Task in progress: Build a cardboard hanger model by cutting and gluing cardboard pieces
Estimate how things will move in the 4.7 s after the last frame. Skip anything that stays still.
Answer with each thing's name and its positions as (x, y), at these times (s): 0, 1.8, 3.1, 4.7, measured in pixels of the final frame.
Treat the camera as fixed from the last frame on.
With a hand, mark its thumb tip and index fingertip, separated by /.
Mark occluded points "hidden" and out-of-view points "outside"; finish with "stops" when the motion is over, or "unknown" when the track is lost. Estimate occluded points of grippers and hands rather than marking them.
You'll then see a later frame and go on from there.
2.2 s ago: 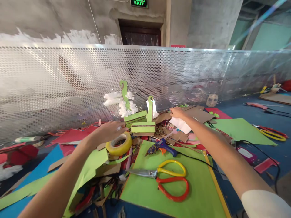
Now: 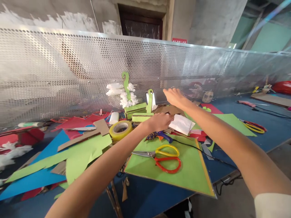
L-shaped brown cardboard sheet: (174, 110) (117, 113) (117, 140) (138, 129)
left hand: (172, 120)/(172, 121) (92, 112)/(90, 113) (93, 123)/(96, 125) (148, 127)/(147, 120)
right hand: (169, 96)/(165, 92) (154, 122)/(150, 108) (149, 108)/(151, 108) unknown

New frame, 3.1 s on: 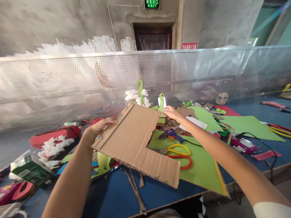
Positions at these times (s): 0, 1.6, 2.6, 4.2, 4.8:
green cardboard hanger model: (161, 110) hidden (142, 103) (137, 98) (139, 101)
L-shaped brown cardboard sheet: (134, 138) (160, 126) (141, 132) stops
blue hot glue gun: (171, 134) (171, 134) (171, 134) hidden (202, 119)
left hand: (117, 123)/(118, 125) (161, 127)/(159, 121) (144, 122)/(138, 112) (140, 117)/(133, 107) (142, 119)/(135, 109)

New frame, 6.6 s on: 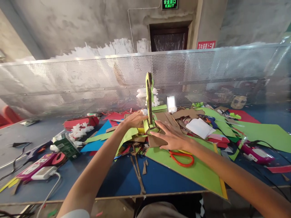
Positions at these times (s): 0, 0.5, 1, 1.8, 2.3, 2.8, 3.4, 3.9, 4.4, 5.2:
green cardboard hanger model: (150, 113) (147, 118) (153, 118) (146, 113) (139, 117) (141, 117) (141, 118) (140, 116) stops
L-shaped brown cardboard sheet: (164, 125) (164, 125) (157, 117) stops
left hand: (144, 124)/(152, 116) (141, 130)/(149, 122) unknown
right hand: (160, 146)/(149, 133) (158, 145)/(147, 139) (159, 144)/(149, 137) (154, 141)/(144, 135) (151, 134)/(140, 132) (152, 135)/(142, 126) (152, 137)/(145, 122) (152, 136)/(144, 124) stops

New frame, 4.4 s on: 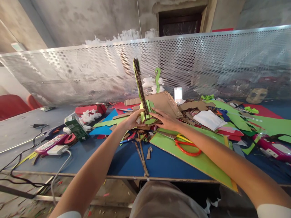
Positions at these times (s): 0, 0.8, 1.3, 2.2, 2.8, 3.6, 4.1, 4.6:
green cardboard hanger model: (144, 104) (145, 103) (148, 103) (148, 103) (149, 104) stops
pink pen: hidden hidden hidden hidden hidden hidden (170, 121) (164, 121)
right hand: (157, 124)/(149, 113) (157, 124)/(149, 112) (157, 122)/(150, 111) (158, 123)/(150, 112) (164, 118)/(161, 120) (158, 127)/(156, 130) (166, 117)/(170, 120) (161, 123)/(158, 122)

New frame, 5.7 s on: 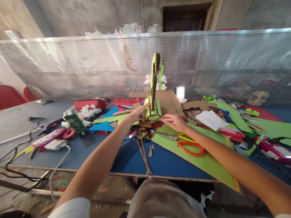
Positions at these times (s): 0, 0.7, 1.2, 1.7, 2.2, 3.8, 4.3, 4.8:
green cardboard hanger model: (153, 100) (153, 99) (153, 100) (153, 100) (153, 100) (156, 99) (159, 99) (165, 98)
L-shaped brown cardboard sheet: (167, 104) (167, 104) (167, 104) (167, 104) (167, 104) (167, 104) (167, 104) (151, 94)
pink pen: (167, 120) (168, 120) (167, 119) (168, 119) (167, 120) (162, 102) hidden hidden
right hand: (163, 121)/(161, 121) (163, 121)/(161, 120) (163, 120)/(161, 120) (163, 120)/(162, 120) (163, 121)/(161, 121) (152, 120)/(154, 105) (151, 104)/(155, 106) (161, 105)/(160, 104)

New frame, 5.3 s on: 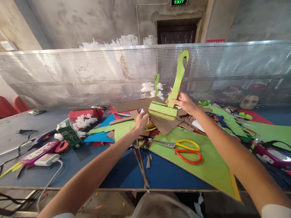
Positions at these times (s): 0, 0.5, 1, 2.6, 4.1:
green cardboard hanger model: (171, 100) (168, 99) (165, 103) (161, 104) (162, 105)
L-shaped brown cardboard sheet: (148, 109) (139, 112) (139, 111) (137, 114) (137, 114)
left hand: (150, 114)/(150, 115) (148, 117)/(147, 118) (148, 119)/(146, 120) (149, 111)/(150, 106) (150, 117)/(153, 109)
right hand: (169, 100)/(169, 96) (167, 100)/(166, 96) (163, 104)/(163, 101) (158, 107)/(160, 104) (166, 114)/(163, 113)

